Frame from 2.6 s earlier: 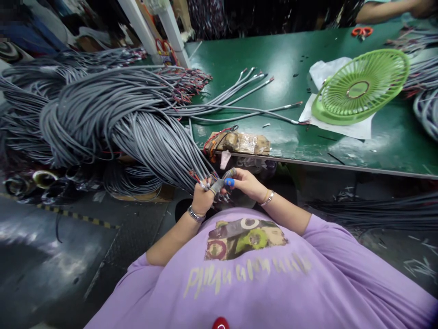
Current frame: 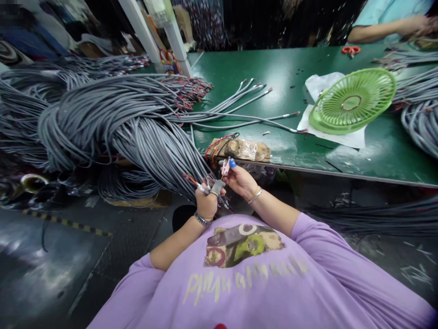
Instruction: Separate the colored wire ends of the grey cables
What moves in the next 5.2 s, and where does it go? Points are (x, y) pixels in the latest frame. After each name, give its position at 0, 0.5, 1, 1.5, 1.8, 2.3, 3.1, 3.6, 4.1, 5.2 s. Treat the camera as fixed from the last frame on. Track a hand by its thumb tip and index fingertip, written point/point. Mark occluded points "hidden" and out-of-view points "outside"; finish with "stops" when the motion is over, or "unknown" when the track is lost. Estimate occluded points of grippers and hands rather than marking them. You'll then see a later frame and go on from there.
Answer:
bunch of grey cables with colored wire ends: (205, 189) (201, 194) (198, 197) (188, 199) (190, 198) (211, 192) (178, 212) (204, 199) (201, 197) (202, 195)
left hand: (220, 182)/(221, 185) (217, 187)/(218, 190) (218, 188)/(222, 183) (209, 187)/(212, 186) (212, 194)/(214, 188) (230, 196)/(230, 190) (200, 200)/(204, 194) (224, 196)/(219, 200) (218, 192)/(218, 194) (222, 191)/(220, 199)
right hand: (229, 155)/(225, 165) (240, 159)/(230, 169) (259, 165)/(252, 171) (218, 207)/(219, 208) (224, 204)/(222, 203) (225, 198)/(225, 193) (241, 194)/(238, 192) (220, 189)/(224, 189) (215, 190)/(219, 186) (220, 186)/(221, 187)

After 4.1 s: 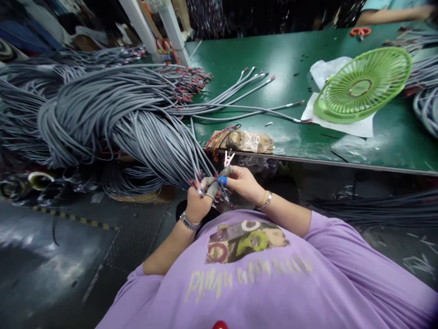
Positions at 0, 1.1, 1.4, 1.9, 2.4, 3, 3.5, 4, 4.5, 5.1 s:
bunch of grey cables with colored wire ends: (203, 189) (204, 187) (201, 186) (200, 177) (206, 172) (206, 172) (202, 177) (205, 176) (205, 174) (205, 181)
left hand: (220, 185)/(220, 186) (224, 183)/(222, 192) (222, 181)/(221, 191) (224, 178)/(222, 185) (229, 175)/(225, 181) (230, 175)/(224, 183) (227, 176)/(225, 185) (228, 173)/(226, 182) (228, 172)/(226, 180) (228, 177)/(227, 188)
right hand: (217, 182)/(221, 179) (222, 178)/(223, 179) (222, 179)/(226, 180) (234, 150)/(227, 164) (233, 145)/(223, 159) (235, 143)/(224, 156) (231, 150)/(226, 160) (231, 150)/(224, 160) (231, 147)/(225, 157) (234, 147)/(224, 158)

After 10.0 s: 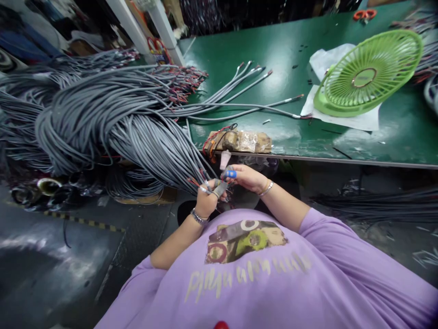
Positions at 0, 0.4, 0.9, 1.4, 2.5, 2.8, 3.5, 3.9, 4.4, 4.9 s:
bunch of grey cables with colored wire ends: (206, 189) (210, 186) (211, 189) (200, 186) (204, 170) (205, 169) (200, 177) stops
left hand: (227, 184)/(225, 193) (229, 189)/(226, 191) (230, 191)/(227, 194) (220, 181)/(220, 187) (225, 178)/(224, 183) (225, 177)/(224, 183) (225, 178)/(223, 185) (225, 177)/(224, 184) (226, 181)/(224, 189) (224, 175)/(224, 182)
right hand: (226, 174)/(225, 176) (222, 183)/(222, 181) (222, 182)/(225, 183) (221, 178)/(224, 179) (229, 148)/(221, 160) (230, 148)/(220, 158) (227, 155)/(223, 165) (228, 146)/(221, 160) (232, 147)/(220, 160) (228, 151)/(221, 161)

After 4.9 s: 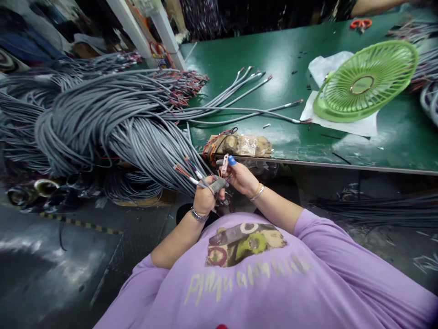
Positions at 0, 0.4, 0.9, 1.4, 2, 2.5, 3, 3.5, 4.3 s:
bunch of grey cables with colored wire ends: (198, 181) (199, 181) (202, 180) (198, 188) (203, 185) (206, 193) (209, 189) (211, 198) (196, 191)
left hand: (224, 179)/(224, 186) (224, 180)/(224, 187) (226, 180)/(224, 187) (221, 180)/(222, 188) (224, 178)/(224, 188) (225, 185)/(225, 194) (227, 186)/(226, 193) (230, 198)/(228, 202) (216, 185)/(218, 192)
right hand: (228, 155)/(221, 165) (230, 155)/(229, 166) (230, 149)/(222, 162) (228, 154)/(222, 164) (229, 149)/(223, 163) (227, 170)/(224, 178) (228, 183)/(229, 180) (219, 191)/(224, 189) (221, 183)/(226, 185)

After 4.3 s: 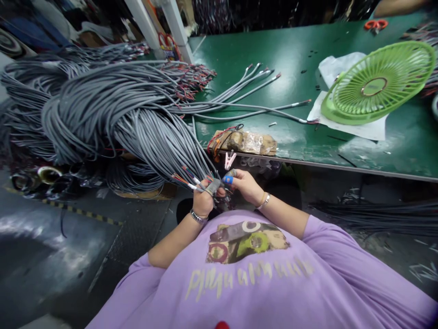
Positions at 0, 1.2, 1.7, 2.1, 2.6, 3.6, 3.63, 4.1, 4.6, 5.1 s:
bunch of grey cables with colored wire ends: (198, 186) (203, 177) (203, 173) (205, 174) (202, 181) (203, 179) (203, 179) (202, 187) (207, 181) (206, 189)
left hand: (219, 180)/(221, 187) (227, 179)/(228, 185) (227, 173)/(228, 180) (228, 175)/(228, 182) (226, 180)/(227, 186) (227, 175)/(226, 182) (226, 176)/(226, 182) (222, 177)/(224, 184) (223, 175)/(223, 181) (225, 180)/(224, 187)
right hand: (224, 178)/(229, 181) (238, 147)/(224, 160) (235, 150)/(227, 162) (232, 147)/(226, 157) (239, 148)/(224, 159) (235, 146)/(224, 158) (236, 147)/(224, 158) (234, 151)/(226, 160) (232, 148)/(226, 157) (234, 149)/(224, 160)

